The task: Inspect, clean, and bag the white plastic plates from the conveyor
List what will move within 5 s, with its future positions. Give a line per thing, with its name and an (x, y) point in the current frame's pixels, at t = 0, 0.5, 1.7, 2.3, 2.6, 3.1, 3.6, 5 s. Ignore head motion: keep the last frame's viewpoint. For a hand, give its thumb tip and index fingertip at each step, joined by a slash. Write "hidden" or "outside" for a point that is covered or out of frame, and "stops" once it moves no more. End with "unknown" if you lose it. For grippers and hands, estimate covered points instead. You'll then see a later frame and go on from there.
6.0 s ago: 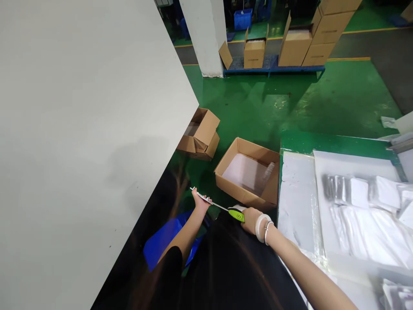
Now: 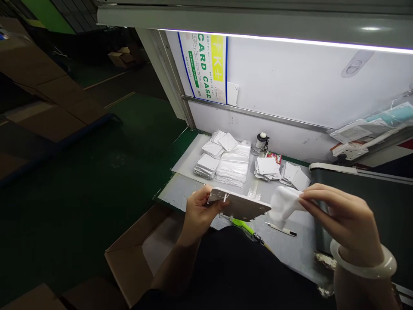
white plastic plate: (239, 205) (246, 215) (256, 225) (254, 225) (253, 223) (247, 224) (255, 227) (261, 195)
white wiping cloth: (284, 205) (256, 205) (246, 210) (257, 216) (257, 216) (246, 206) (253, 209) (279, 209)
left hand: (226, 200)/(217, 204) (235, 210)/(228, 214) (247, 222)/(240, 225) (242, 223)/(241, 222) (241, 222)/(240, 221) (249, 224)/(247, 226) (247, 223)/(243, 226) (239, 191)/(238, 191)
right hand: (301, 205)/(302, 201) (277, 221)/(271, 220) (260, 224)/(257, 227) (284, 236)/(278, 237) (285, 236)/(279, 234) (261, 225)/(250, 225) (270, 221)/(263, 225) (293, 208)/(295, 197)

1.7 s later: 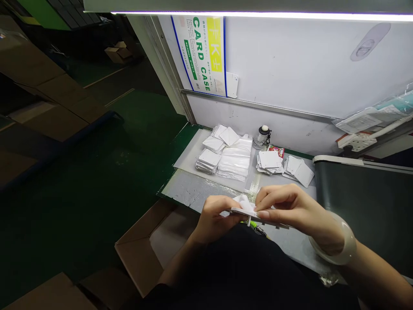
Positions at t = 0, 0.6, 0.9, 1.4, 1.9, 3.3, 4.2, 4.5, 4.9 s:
white plastic plate: (257, 219) (255, 218) (253, 217) (248, 218) (256, 220) (262, 189) (298, 182) (294, 186) (294, 194)
white wiping cloth: (245, 204) (257, 209) (257, 209) (249, 199) (252, 202) (280, 203) (329, 227) (334, 234) (336, 244)
left hand: (248, 215)/(241, 219) (243, 216)/(241, 216) (241, 215)/(240, 214) (250, 218)/(247, 220) (247, 217)/(243, 220) (238, 185)/(238, 185) (235, 184)/(244, 177) (244, 182)/(249, 195) (249, 191)/(250, 203)
right hand: (260, 218)/(258, 221) (285, 230)/(279, 230) (286, 230)/(281, 227) (260, 219)/(249, 219) (270, 214)/(263, 219) (295, 201)/(297, 190) (329, 191)/(323, 200) (325, 195)/(319, 204) (324, 201)/(317, 210)

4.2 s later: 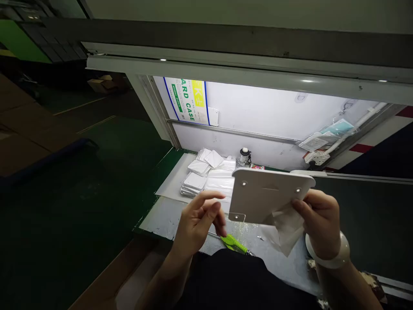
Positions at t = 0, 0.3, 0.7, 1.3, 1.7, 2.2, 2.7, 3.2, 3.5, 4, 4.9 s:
white plastic plate: (268, 196) (266, 200) (265, 207) (252, 201) (239, 227) (260, 223) (270, 225) (263, 225) (266, 230) (262, 229) (255, 225)
white wiping cloth: (286, 228) (287, 232) (285, 237) (267, 225) (254, 215) (256, 206) stops
left hand: (218, 204)/(225, 197) (225, 201)/(231, 213) (229, 209)/(232, 220) (232, 204)/(234, 201) (230, 222)/(230, 226) (230, 178)/(228, 174) (224, 180)/(222, 178) (225, 176)/(223, 175) (224, 172)/(222, 170) (218, 185)/(219, 185) (219, 179)/(218, 177)
right hand: (289, 201)/(288, 209) (288, 204)/(286, 213) (286, 210)/(285, 218) (267, 205)/(264, 212) (250, 222)/(249, 216) (264, 218)/(261, 220) (275, 222)/(273, 226) (271, 220)/(266, 222) (273, 224)/(269, 227) (268, 224)/(265, 225) (260, 225)/(260, 221)

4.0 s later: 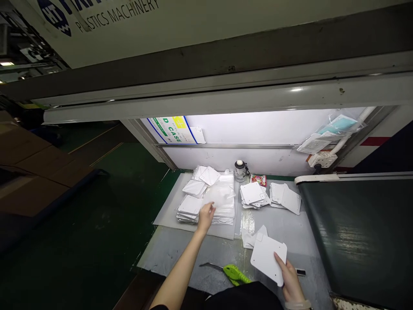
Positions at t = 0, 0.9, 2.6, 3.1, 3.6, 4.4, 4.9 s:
white plastic plate: (268, 258) (260, 254) hidden (256, 248) (254, 253) (261, 242) (258, 240)
clear plastic bag: (221, 198) (216, 197) hidden (239, 254) (242, 265) (239, 256) (247, 269)
left hand: (214, 208)/(216, 206) (215, 200)/(214, 197) (227, 185)/(225, 181) (235, 230)/(238, 231) (242, 261)/(241, 259) (234, 254)/(229, 258) (239, 264)/(242, 263)
right hand: (274, 253)/(272, 250) (265, 255)/(266, 246) unknown

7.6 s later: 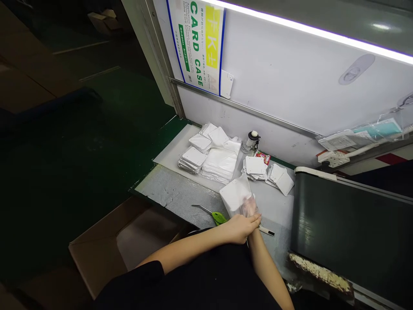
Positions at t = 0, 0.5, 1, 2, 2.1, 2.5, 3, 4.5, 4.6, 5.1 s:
white plastic plate: hidden (234, 202) (232, 204) (216, 190) (216, 190) (217, 192) (215, 203) (195, 159) (191, 153) (196, 152)
clear plastic bag: (240, 200) (239, 208) (237, 207) (230, 192) (230, 193) (227, 196) (222, 206) (197, 160) (192, 154) (196, 152)
left hand: (247, 234)/(263, 220) (229, 200)/(232, 183) (228, 191)/(226, 187) (209, 177)/(208, 178) (209, 176)/(207, 179) (210, 186)/(207, 192) (209, 197)/(208, 198) (194, 158)/(193, 158) (188, 150)/(188, 151) (194, 147)/(188, 142)

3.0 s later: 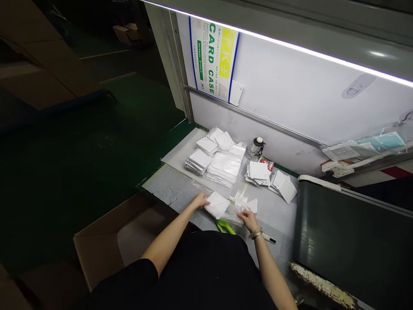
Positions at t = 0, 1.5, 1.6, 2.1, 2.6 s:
white plastic plate: (217, 205) (202, 160) (198, 155) (203, 154) (203, 154)
clear plastic bag: (225, 208) (204, 161) (199, 156) (203, 154) (203, 154)
left hand: (212, 199)/(210, 200) (200, 159)/(200, 160) (196, 152)/(195, 153) (201, 150)/(195, 145) (229, 199)/(227, 203)
right hand: (239, 208)/(240, 215) (241, 205)/(241, 205) (244, 208)/(244, 210) (257, 214)/(255, 219) (260, 193)/(264, 192)

